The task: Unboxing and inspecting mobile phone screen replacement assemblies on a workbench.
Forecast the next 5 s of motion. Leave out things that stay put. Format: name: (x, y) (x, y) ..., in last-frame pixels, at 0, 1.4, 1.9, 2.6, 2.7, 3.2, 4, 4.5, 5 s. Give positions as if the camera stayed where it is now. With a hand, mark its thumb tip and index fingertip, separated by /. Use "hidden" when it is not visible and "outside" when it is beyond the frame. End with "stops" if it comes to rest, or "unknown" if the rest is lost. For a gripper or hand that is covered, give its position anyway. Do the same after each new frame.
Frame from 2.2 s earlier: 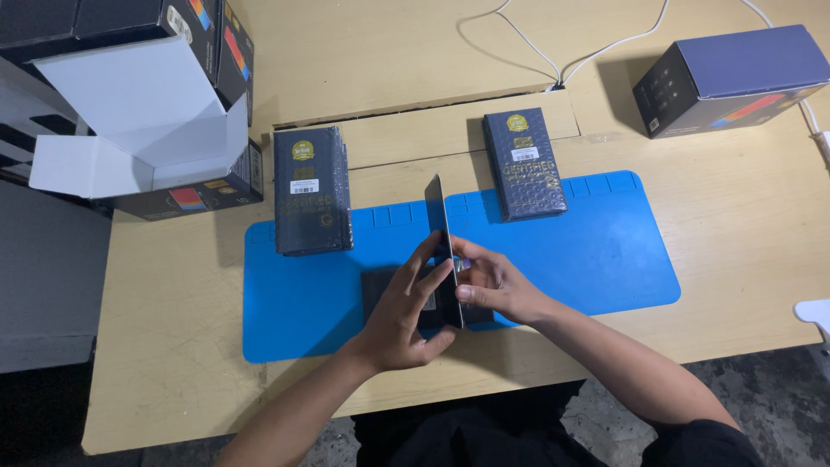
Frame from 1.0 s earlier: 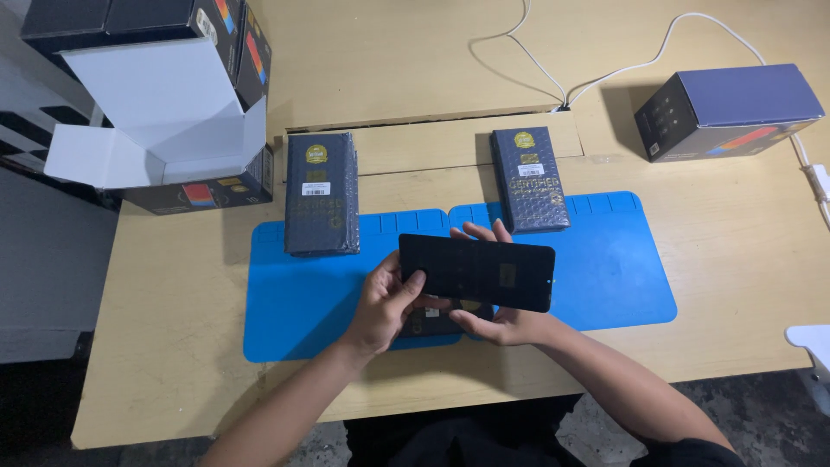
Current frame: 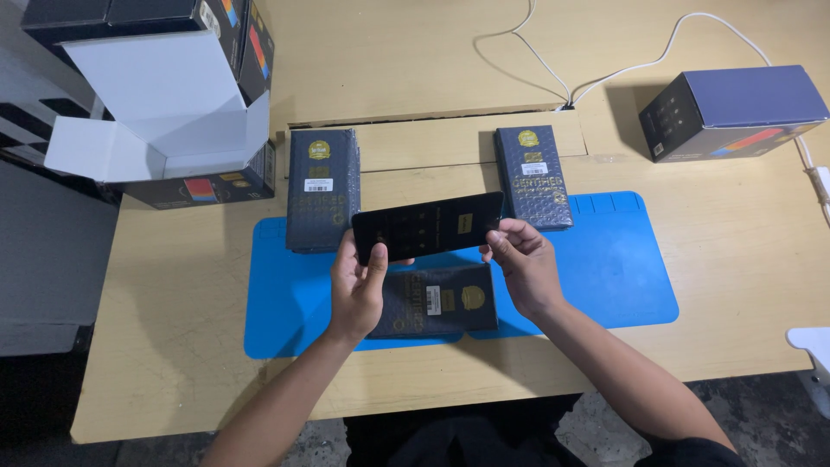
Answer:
black phone screen assembly with protective film: (428, 228) (443, 244) (433, 226) (431, 217) (434, 221) (437, 226) (426, 225) (419, 235) (440, 270)
left hand: (382, 246)/(391, 231) (421, 281)/(424, 247) (410, 267)/(410, 249) (414, 263)/(414, 241) (415, 266)/(416, 243) (427, 277)/(431, 249) (406, 273)/(404, 242) (389, 252)/(393, 238) (403, 263)/(420, 254)
right hand: (492, 235)/(492, 228) (506, 231)/(515, 234) (476, 269)/(480, 276) (523, 233)/(523, 239) (527, 232)/(526, 237) (528, 226)/(529, 231) (511, 229)/(514, 233) (503, 237)/(505, 245) (505, 226)/(504, 237)

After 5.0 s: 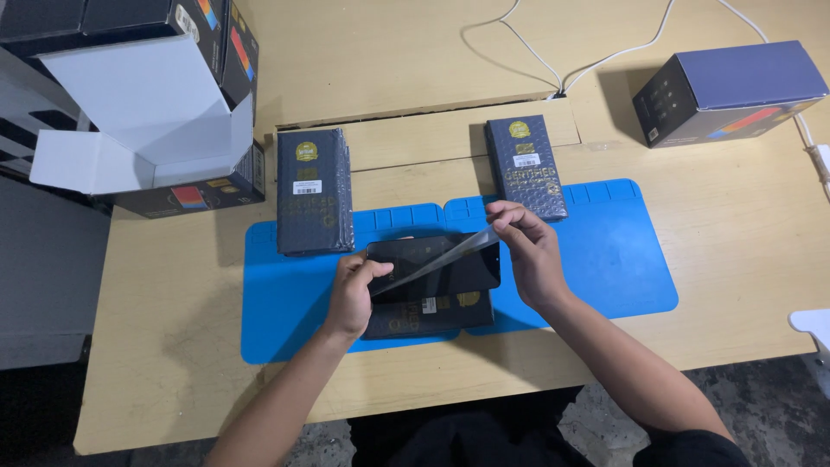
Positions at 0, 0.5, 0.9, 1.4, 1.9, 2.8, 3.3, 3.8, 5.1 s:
black phone screen assembly with protective film: (432, 267) (437, 269) (437, 267) (443, 266) (450, 265) (432, 237) (433, 231) (440, 232) (441, 235)
left hand: (393, 261)/(411, 251) (391, 246)/(388, 275) (392, 234)/(374, 276) (397, 242)/(376, 280) (394, 264)/(419, 279) (383, 248)/(401, 273) (382, 260)/(403, 263) (393, 259)/(407, 236) (390, 253)/(417, 238)
right hand: (495, 220)/(495, 231) (509, 215)/(509, 226) (507, 219)/(510, 229) (514, 216)/(515, 226) (525, 214)/(524, 224) (517, 209)/(515, 213) (489, 230)/(490, 223) (437, 294)/(419, 265) (484, 230)/(466, 211)

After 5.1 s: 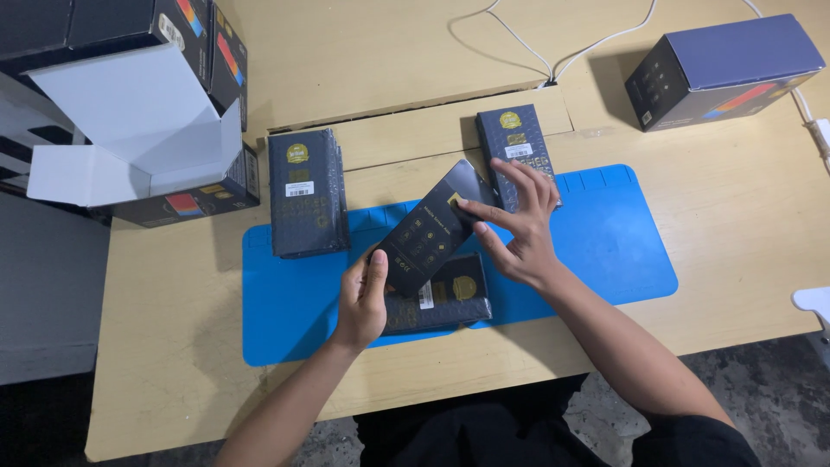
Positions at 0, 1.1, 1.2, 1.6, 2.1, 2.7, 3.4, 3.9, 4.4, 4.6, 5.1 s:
black phone screen assembly with protective film: (434, 230) (462, 232) (471, 227) (505, 231) (523, 246) (493, 295) (498, 223) (514, 191) (494, 226) (483, 235) hidden
dark bubble pouch with gold print: (427, 297) (427, 297) (427, 297) (427, 296) (428, 264) (415, 305) (418, 296) (424, 308) (427, 313) (427, 313) (413, 302)
left hand: (384, 251)/(411, 234) (410, 268)/(441, 271) (427, 282)/(435, 248) (472, 330)/(450, 251) (440, 298)/(411, 226) (373, 272)/(431, 259) (400, 243)/(453, 274) (415, 258)/(462, 292) (412, 269)/(467, 298) (410, 271)/(467, 296) (384, 263)/(453, 280)
right hand: (478, 223)/(460, 205) (483, 213)/(468, 200) (491, 206)/(481, 185) (522, 211)/(504, 188) (534, 222)/(503, 198) (491, 273)/(467, 271) (515, 204)/(498, 188) (538, 183)/(537, 167) (503, 217)/(551, 159) (498, 222)/(525, 171) (453, 265)/(441, 240)

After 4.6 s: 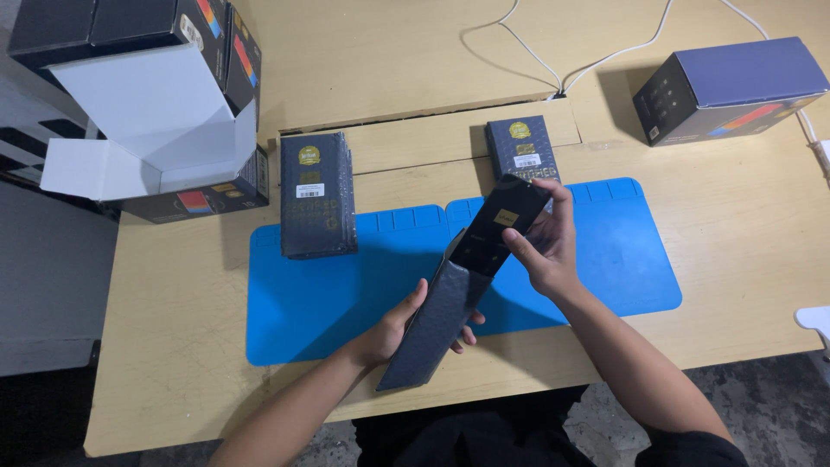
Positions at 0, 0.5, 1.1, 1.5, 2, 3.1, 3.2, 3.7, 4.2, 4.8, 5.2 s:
dark bubble pouch with gold print: (434, 318) (421, 307) (433, 304) (436, 305) (434, 306) stops
left hand: (419, 275)/(474, 302) (393, 266)/(461, 286) (394, 257)/(460, 279) (391, 255)/(443, 268) (407, 263)/(421, 239) (400, 257)/(415, 238) stops
right hand: (507, 230)/(536, 181) (462, 270)/(450, 246) (467, 263)/(485, 195) (464, 256)/(456, 229) (464, 249)/(449, 235) (471, 247)/(446, 238) (470, 247)/(448, 237) (472, 246)/(464, 246) (477, 245)/(466, 248) (476, 247)/(465, 252) (472, 256)/(466, 259)

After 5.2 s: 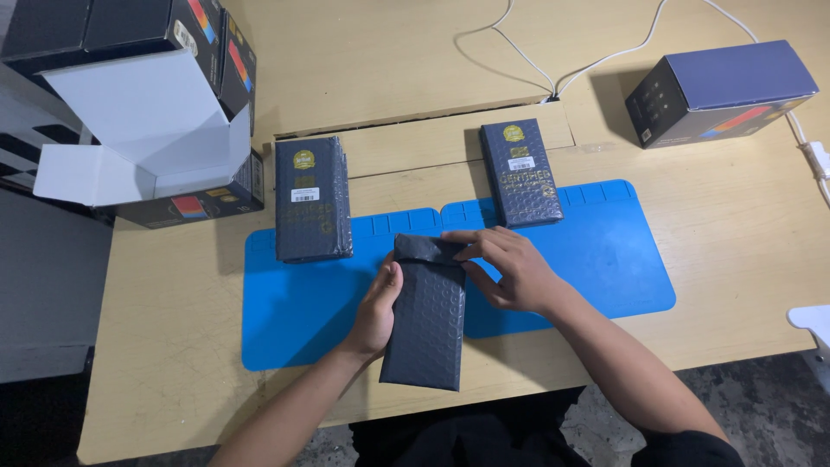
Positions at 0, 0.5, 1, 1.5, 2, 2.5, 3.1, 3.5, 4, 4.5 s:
dark bubble pouch with gold print: (425, 313) (429, 316) (427, 319) (425, 319) (419, 309) (430, 336) (465, 286) (445, 254) (437, 241) (308, 191)
left hand: (392, 262)/(404, 243) (405, 265)/(411, 246) (415, 263)/(420, 246) (408, 260)/(427, 255) (386, 257)/(406, 245) (415, 269)/(445, 266) (413, 272)/(442, 261) (418, 270)/(410, 237) (461, 316)/(408, 228) (350, 233)/(300, 193)
right hand: (466, 259)/(460, 262) (476, 287)/(428, 259) (448, 311)/(419, 266) (445, 316)/(419, 275) (456, 300)/(428, 271) (458, 294)/(446, 276) (479, 250)/(479, 244) (473, 240)/(457, 234) (452, 274)/(438, 227) (464, 260)/(444, 237)

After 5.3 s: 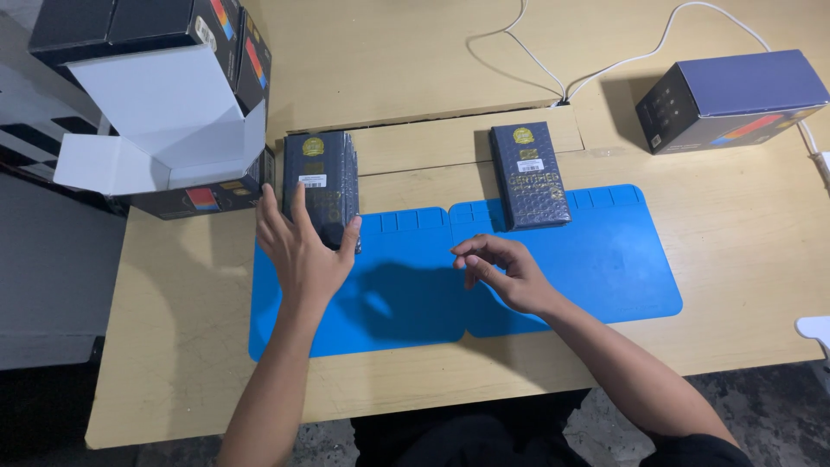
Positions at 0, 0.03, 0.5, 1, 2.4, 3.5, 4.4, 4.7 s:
dark bubble pouch with gold print: (530, 173) (530, 173) (530, 173) (532, 172) (437, 271) (444, 287) (452, 283) (446, 275)
left hand: (357, 221)/(301, 185) (357, 221)/(302, 184) (432, 282)/(432, 257) (439, 293)/(440, 270) (427, 279)/(416, 234) (449, 318)/(443, 241) (445, 312)/(445, 243) (444, 303)/(437, 237)
right hand: (468, 257)/(451, 255) (469, 256)/(452, 254) (496, 220)/(500, 191) (508, 213)/(541, 169) (458, 303)/(441, 242) (482, 245)/(452, 249) (483, 235)/(471, 244) (490, 223)/(483, 228)

